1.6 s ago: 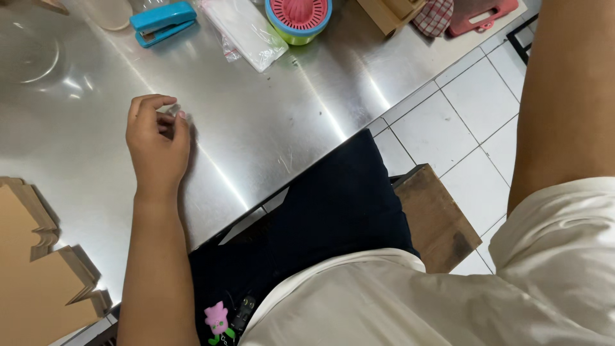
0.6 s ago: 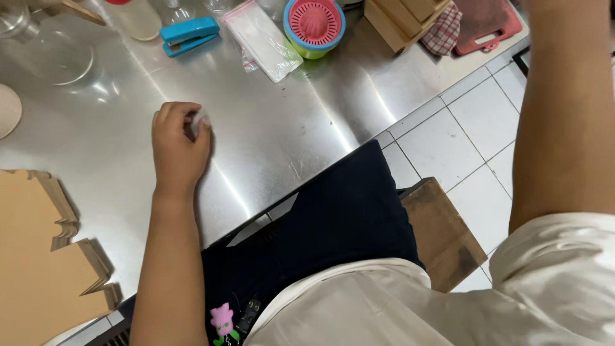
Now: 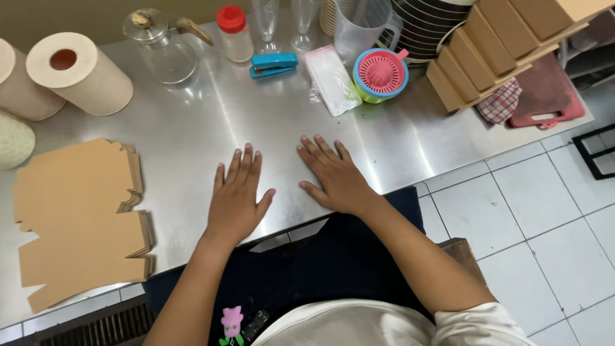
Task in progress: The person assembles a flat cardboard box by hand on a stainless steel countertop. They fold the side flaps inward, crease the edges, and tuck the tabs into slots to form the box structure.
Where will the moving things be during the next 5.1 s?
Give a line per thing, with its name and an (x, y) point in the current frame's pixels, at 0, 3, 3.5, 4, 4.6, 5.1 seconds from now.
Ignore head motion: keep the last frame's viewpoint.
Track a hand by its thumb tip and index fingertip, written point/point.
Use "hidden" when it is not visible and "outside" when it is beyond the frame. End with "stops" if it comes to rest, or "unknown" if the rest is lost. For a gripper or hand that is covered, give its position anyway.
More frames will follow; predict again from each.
left hand: (274, 190)/(260, 157) (534, 12)/(501, 3) (287, 254)/(298, 247) (212, 275)/(220, 266) (143, 218)/(82, 206) (126, 238)/(90, 219)

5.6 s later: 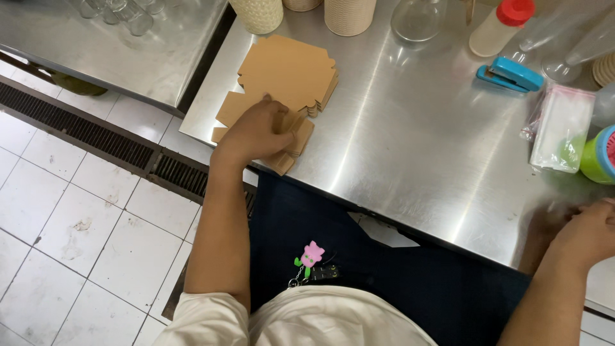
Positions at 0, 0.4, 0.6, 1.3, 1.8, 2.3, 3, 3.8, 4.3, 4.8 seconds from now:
flat brown die-cut cardboard box blank: (274, 99) (276, 98) (357, 84) (434, 169) (426, 174) (421, 174) (423, 173) (420, 175) stops
left hand: (289, 136)/(287, 113) (289, 127)/(285, 144) (316, 130)/(300, 156) (405, 171)/(407, 147) (443, 210)/(439, 159) (442, 207)/(437, 159) (449, 183)/(443, 150) (444, 177)/(439, 144) (424, 188)/(426, 152) (429, 158)/(440, 131)
right hand: (601, 207)/(587, 208) (609, 201)/(583, 208) (605, 200)/(603, 200) (463, 164)/(476, 152) (473, 158)/(487, 127) (431, 117)/(447, 108) (450, 111)/(448, 105) (452, 136)/(447, 118) (435, 165)/(437, 138) (432, 173)/(437, 145)

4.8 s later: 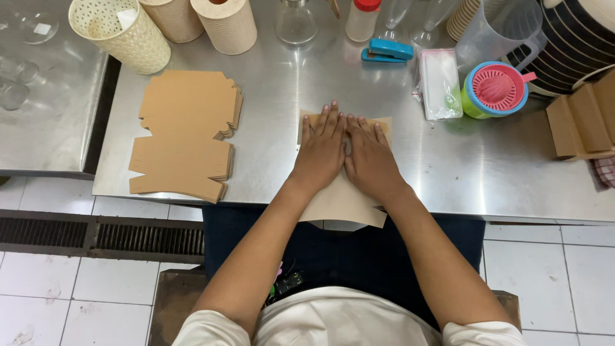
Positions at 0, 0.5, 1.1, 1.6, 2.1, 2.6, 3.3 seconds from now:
left hand: (342, 143)/(343, 116) (343, 148)/(344, 117) (342, 147)/(339, 116) (330, 147)/(328, 116) (326, 145)/(328, 116) (327, 144)/(314, 111) (318, 108)/(313, 108)
right hand: (350, 155)/(346, 129) (338, 150)/(353, 113) (340, 150)/(349, 115) (343, 152)/(347, 115) (325, 146)/(333, 111) (358, 144)/(364, 110) (366, 120)/(364, 110)

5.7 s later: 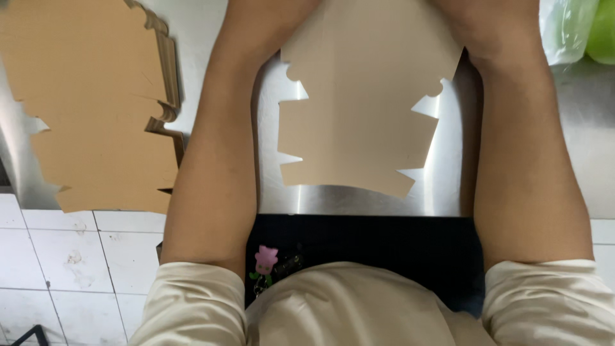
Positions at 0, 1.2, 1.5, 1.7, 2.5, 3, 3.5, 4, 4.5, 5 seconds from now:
flat brown die-cut cardboard box blank: (363, 82) (379, 79) (393, 93) (400, 99) (363, 136) (358, 141) (357, 144) (356, 144) (370, 103) (350, 93)
left hand: (341, 6)/(322, 18) outside (346, 8)/outside (349, 21)/(350, 15) (357, 25)/(368, 26) (345, 29)/(348, 30) (341, 30)/(349, 31) (348, 38)/(351, 36) outside outside/(317, 0)
right hand: (403, 1)/outside outside outside outside (369, 33)/outside (367, 41)/outside (356, 49)/(359, 13) (354, 54)/(358, 47) outside/(408, 5) outside

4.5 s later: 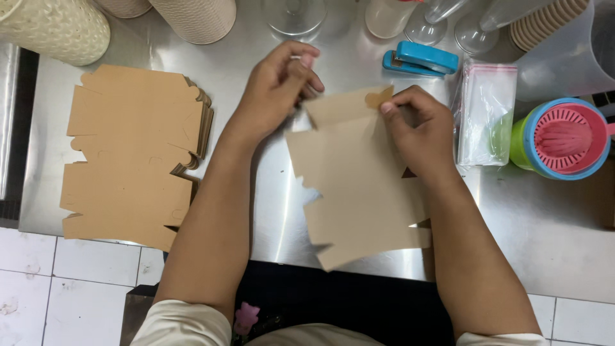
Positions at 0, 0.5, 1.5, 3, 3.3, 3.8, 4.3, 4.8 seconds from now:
flat brown die-cut cardboard box blank: (357, 175) (343, 165) (347, 160) (352, 164) stops
left hand: (314, 65)/(322, 64) (327, 89)/(325, 100) (327, 98)/(341, 87) (386, 169)/(396, 119) (388, 172)/(401, 120) (388, 175)/(402, 123) (380, 150)/(387, 117) (356, 132)/(349, 102)
right hand: (384, 105)/(388, 112) (391, 97)/(393, 101) (386, 109)/(391, 96) unknown

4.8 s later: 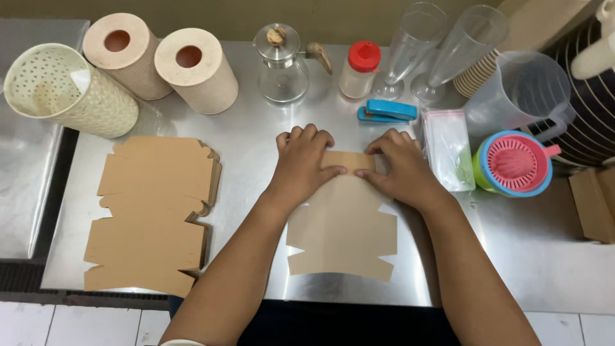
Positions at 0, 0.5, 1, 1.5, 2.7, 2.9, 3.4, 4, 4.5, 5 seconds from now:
flat brown die-cut cardboard box blank: (343, 200) (354, 210) (350, 219) (346, 204) (360, 213) (349, 219) (347, 215) (354, 242) (342, 230) (342, 231)
left hand: (340, 172)/(332, 148) (330, 175)/(329, 170) (332, 177)/(331, 177) (331, 163)/(328, 164) (339, 159)/(335, 157) (334, 159)/(332, 159) (335, 164)/(338, 162) (315, 311)/(321, 313) (319, 284)/(315, 281) (318, 272)/(308, 246)
right hand: (359, 174)/(369, 156) (379, 177)/(374, 165) (378, 183)/(372, 178) (376, 174)/(371, 158) (385, 150)/(380, 144) (377, 169)/(373, 148) (377, 168)/(373, 164) (393, 305)/(391, 313) (367, 280)/(360, 270) (361, 268)/(368, 246)

